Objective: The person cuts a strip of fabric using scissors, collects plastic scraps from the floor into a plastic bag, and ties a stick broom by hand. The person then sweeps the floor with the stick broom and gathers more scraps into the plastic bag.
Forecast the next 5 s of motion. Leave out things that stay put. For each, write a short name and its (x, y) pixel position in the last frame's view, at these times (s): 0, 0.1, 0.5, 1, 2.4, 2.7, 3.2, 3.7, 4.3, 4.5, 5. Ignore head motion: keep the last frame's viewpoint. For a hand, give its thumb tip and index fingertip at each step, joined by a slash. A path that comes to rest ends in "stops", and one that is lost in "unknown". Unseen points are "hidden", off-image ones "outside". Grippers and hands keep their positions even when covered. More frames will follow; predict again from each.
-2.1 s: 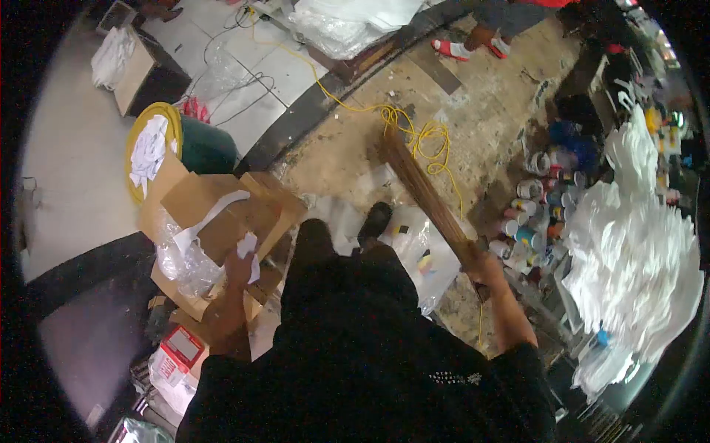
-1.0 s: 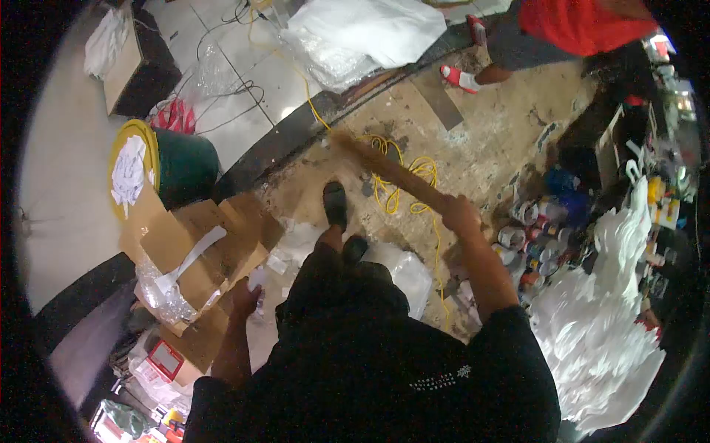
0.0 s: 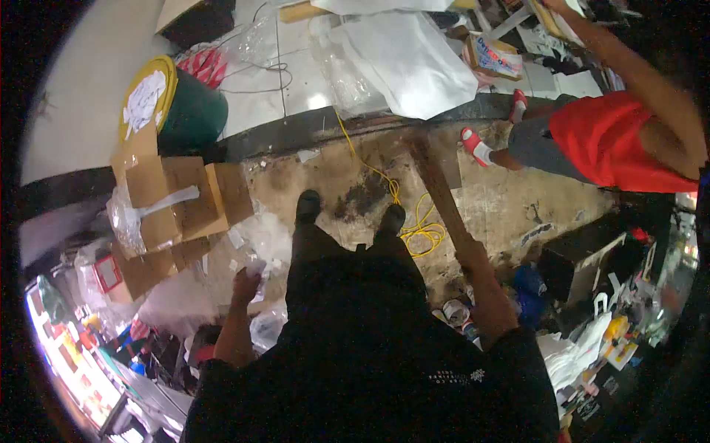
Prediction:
brown stick broom: (442, 197) (442, 194) (439, 202) (452, 222) (248, 210) (231, 246) (216, 308) (210, 293) (168, 310) (170, 307) (160, 323)
white fabric rag: (256, 271) (278, 271) (270, 342) (266, 294) (290, 337) (304, 331) (252, 359) (347, 321) (222, 365) (189, 365) (161, 347)
left hand: (260, 273)/(253, 267) (279, 277)/(268, 269) (288, 348)/(278, 343) (269, 300)/(260, 293) (289, 336)/(287, 337) (305, 332)/(305, 333) (252, 360)/(256, 360) (345, 323)/(349, 326) (221, 363)/(222, 362) (190, 368)/(188, 364) (160, 338)/(160, 335)
right hand: (459, 248)/(463, 240) (458, 237)/(461, 232) (478, 236)/(480, 227) (483, 261)/(486, 251) (272, 190)/(268, 184) (248, 222)/(240, 211) (220, 299)/(217, 291) (207, 288)/(213, 278) (169, 312)/(175, 309) (175, 311)/(180, 309) (156, 318)/(161, 323)

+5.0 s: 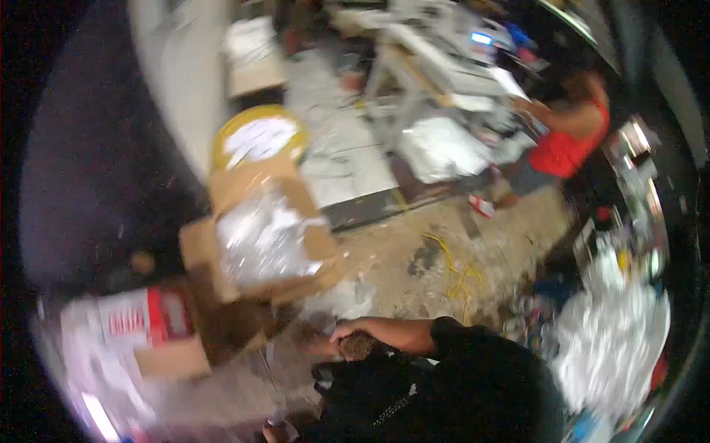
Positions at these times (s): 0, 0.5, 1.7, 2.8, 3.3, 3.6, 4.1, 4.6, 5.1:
brown stick broom: (338, 347) (381, 332) (356, 389) outside outside hidden outside outside hidden
white fabric rag: (280, 426) (241, 332) (256, 362) (357, 299) (364, 319) (358, 344) (318, 365) (324, 350) (353, 330)
left hand: (278, 411)/(275, 409) (236, 324)/(239, 315) (258, 365)/(247, 355) (368, 303)/(368, 299) (370, 332)/(371, 325) (365, 356)/(371, 351) (325, 368)/(331, 359) (334, 343)/(331, 340) (348, 324)/(343, 329)
right hand: (334, 339)/(340, 347) (392, 338)/(388, 342) (331, 407)/(333, 406) outside outside outside outside (382, 397)/(389, 392) (363, 335)/(359, 334)

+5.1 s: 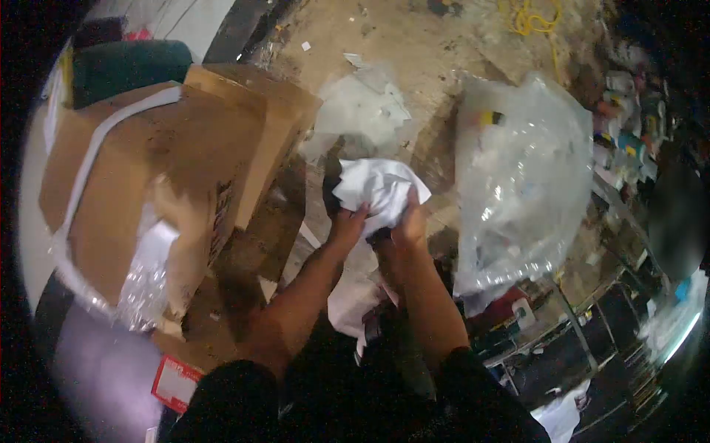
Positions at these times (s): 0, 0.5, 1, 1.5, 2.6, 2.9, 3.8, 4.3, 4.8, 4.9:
white fabric rag: (380, 190) (400, 69) (372, 84) (377, 90) (601, 221) (551, 224) (375, 124) (388, 137) (390, 128) (390, 131)
pile of translucent plastic scraps: (361, 111) (361, 111) (349, 95) (356, 95) (406, 107) (406, 107) (370, 103) (379, 116) (384, 115) (385, 117)
left hand: (360, 196)/(359, 200) (327, 114)/(319, 134) (348, 104)/(353, 108) (360, 99)/(344, 85) (578, 215)/(578, 195) (521, 181)/(524, 164) (362, 115)/(363, 96) (368, 127)/(370, 108) (372, 129)/(377, 112) (371, 132)/(377, 117)
right hand: (404, 188)/(397, 183) (388, 94)/(390, 84) (355, 107)/(357, 104) (365, 113)/(374, 111) (568, 219)/(561, 210) (553, 232)/(551, 227) (369, 115)/(359, 112) (379, 132)/(385, 131) (385, 123)/(400, 128) (380, 127)/(395, 129)

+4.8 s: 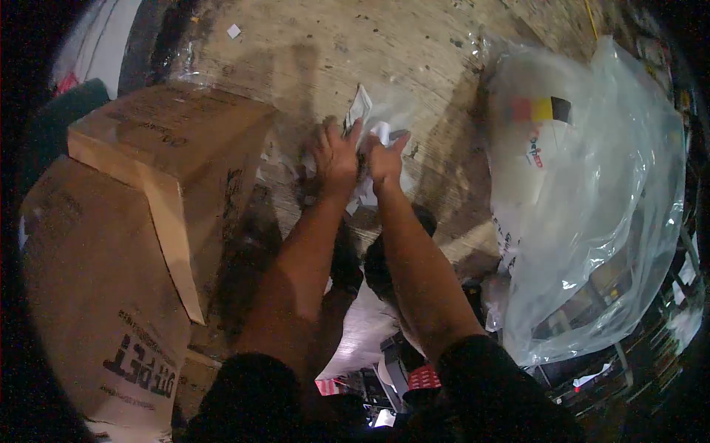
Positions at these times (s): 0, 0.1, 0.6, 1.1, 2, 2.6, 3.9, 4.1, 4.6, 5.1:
white fabric rag: (382, 136) (384, 139) (435, 253) (624, 282) (679, 341) (494, 429) outside outside hidden hidden
large clear plastic bag: (582, 199) (582, 199) (582, 199) (585, 209) (656, 251) (254, 171) hidden (142, 3) hidden hidden
pile of translucent plastic scraps: (368, 122) (371, 125) (459, 204) (653, 307) hidden hidden hidden hidden hidden hidden
left hand: (353, 144)/(357, 116) (352, 148)/(359, 124) (406, 244)/(399, 218) (610, 327)/(625, 284) unknown
right hand: (373, 131)/(398, 133) (366, 137)/(390, 135) (421, 254)/(437, 211) (617, 291)/(637, 267) (673, 352)/(677, 345) (518, 430)/(539, 402) outside outside unknown

